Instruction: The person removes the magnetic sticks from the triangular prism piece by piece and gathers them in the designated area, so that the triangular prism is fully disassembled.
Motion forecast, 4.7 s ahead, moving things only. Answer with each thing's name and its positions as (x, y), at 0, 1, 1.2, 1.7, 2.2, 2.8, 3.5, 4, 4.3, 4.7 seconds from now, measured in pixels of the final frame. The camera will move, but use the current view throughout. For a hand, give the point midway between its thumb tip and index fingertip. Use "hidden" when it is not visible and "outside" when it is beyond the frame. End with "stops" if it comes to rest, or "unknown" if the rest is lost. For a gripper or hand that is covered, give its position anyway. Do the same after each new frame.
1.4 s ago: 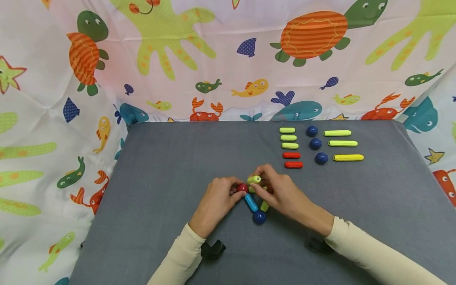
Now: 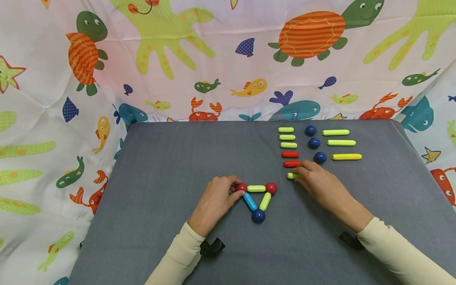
red magnetic ball: (271, 188) (271, 188) (270, 189) (270, 190) (271, 191) (292, 181) (324, 173) stops
right hand: (294, 177) (282, 182) (272, 190) (267, 192) (267, 191) (289, 182) (319, 177) (318, 177) (312, 178) (267, 208)

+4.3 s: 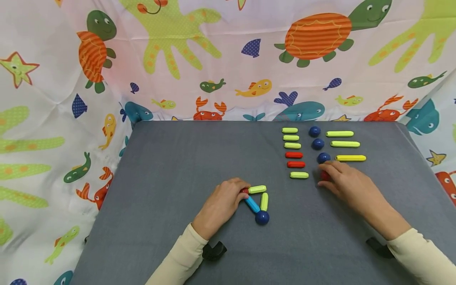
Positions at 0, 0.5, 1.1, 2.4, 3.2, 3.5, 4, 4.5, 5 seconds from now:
short lime green magnetic stick: (264, 202) (263, 201) (271, 211) (284, 207) (300, 185) stops
right hand: (316, 178) (271, 208) (271, 212) (282, 207) (300, 188) (299, 188) (280, 189) (255, 195) (254, 194)

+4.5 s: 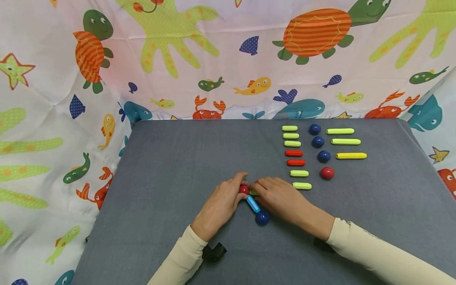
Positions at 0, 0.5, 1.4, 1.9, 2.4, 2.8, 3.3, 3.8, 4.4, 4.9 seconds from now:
short lime green magnetic stick: (254, 192) (253, 192) (294, 185) (300, 198) (299, 199) (304, 199) stops
dark blue magnetic ball: (262, 218) (262, 218) (268, 213) (269, 211) (270, 210) (271, 211) (269, 211) (268, 212) (299, 195) (332, 189)
red magnetic ball: (244, 189) (243, 189) (244, 193) (239, 200) (239, 205) stops
left hand: (250, 184) (250, 184) (251, 194) (248, 203) (247, 207) stops
right hand: (254, 194) (254, 193) (290, 189) (297, 200) (294, 200) (274, 213) (266, 214) (265, 212) (294, 192) (329, 186)

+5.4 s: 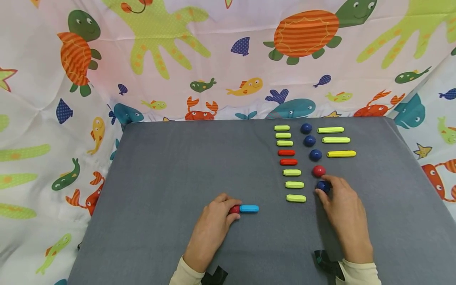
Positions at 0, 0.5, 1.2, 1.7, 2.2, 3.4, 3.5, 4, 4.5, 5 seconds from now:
light blue magnetic stick: (249, 208) (249, 209) (248, 209) (244, 210) (245, 209) (299, 215) stops
left hand: (243, 210) (243, 210) (241, 207) (241, 208) (241, 207) (241, 208) (242, 209) (242, 209) (240, 205) (232, 210)
right hand: (320, 184) (313, 182) (247, 210) (242, 209) (243, 208) (296, 215) (296, 216) (294, 215) (262, 207) (236, 211)

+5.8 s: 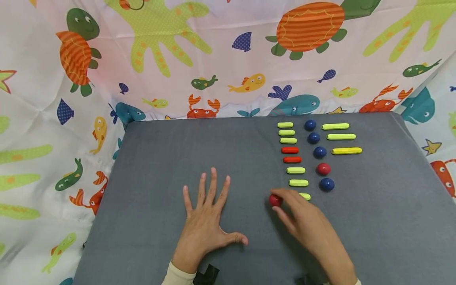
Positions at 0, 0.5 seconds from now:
red magnetic ball: (275, 200) (327, 205)
right hand: (273, 201) (325, 206)

